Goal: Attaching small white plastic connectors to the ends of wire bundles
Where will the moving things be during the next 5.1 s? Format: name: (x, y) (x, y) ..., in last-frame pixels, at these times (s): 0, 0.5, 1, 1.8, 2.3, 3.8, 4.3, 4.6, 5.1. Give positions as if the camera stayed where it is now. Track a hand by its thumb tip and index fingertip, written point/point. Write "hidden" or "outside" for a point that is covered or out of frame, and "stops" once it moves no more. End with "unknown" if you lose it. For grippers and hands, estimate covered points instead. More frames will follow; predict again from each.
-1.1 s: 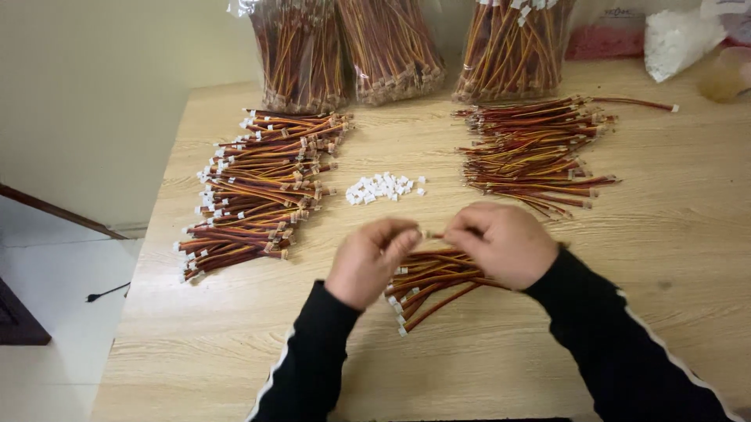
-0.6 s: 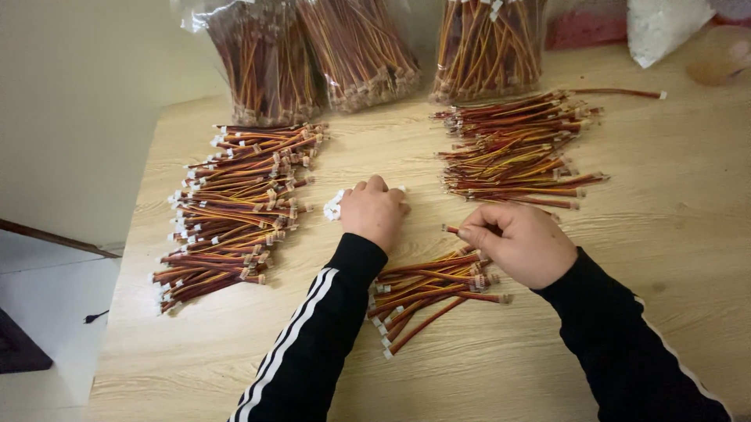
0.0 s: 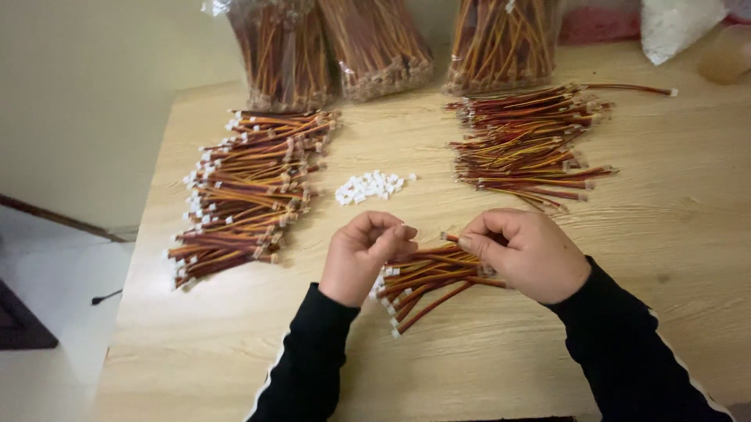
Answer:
red, brown and yellow wire bundle: (453, 238) (416, 284) (415, 281) (417, 279) (414, 276) (411, 273) (411, 273) stops
left hand: (406, 233)/(404, 226) (396, 282)/(398, 258) (395, 285)/(399, 264) (399, 284)/(400, 263) (399, 282)/(399, 263) (394, 278)/(396, 261) (394, 277)/(398, 262) (395, 277)/(397, 262) (403, 276)/(405, 257)
right hand: (462, 236)/(465, 247) (428, 285)/(432, 297) (426, 284)/(432, 295) (428, 281)/(434, 293) (426, 275)/(434, 283) (421, 271)/(431, 279) (423, 274)/(431, 282) (424, 270)/(430, 277) (425, 270)/(435, 276)

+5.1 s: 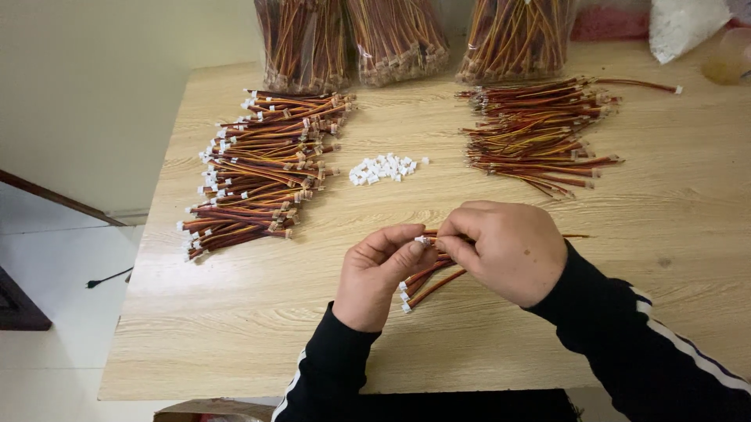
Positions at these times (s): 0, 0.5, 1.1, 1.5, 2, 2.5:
red, brown and yellow wire bundle: (433, 239) (433, 240) (429, 238) (430, 234) (427, 233) (426, 219)
left hand: (420, 246)/(421, 230) (421, 246)/(423, 233) (414, 245)/(417, 232) (414, 238)/(418, 226) (413, 238)/(417, 226) (408, 224)/(410, 215)
right hand: (444, 238)/(452, 245) (444, 237)/(456, 246) (438, 232)/(448, 238) (436, 229)/(447, 236) (432, 227)/(444, 236) (432, 211)/(437, 213)

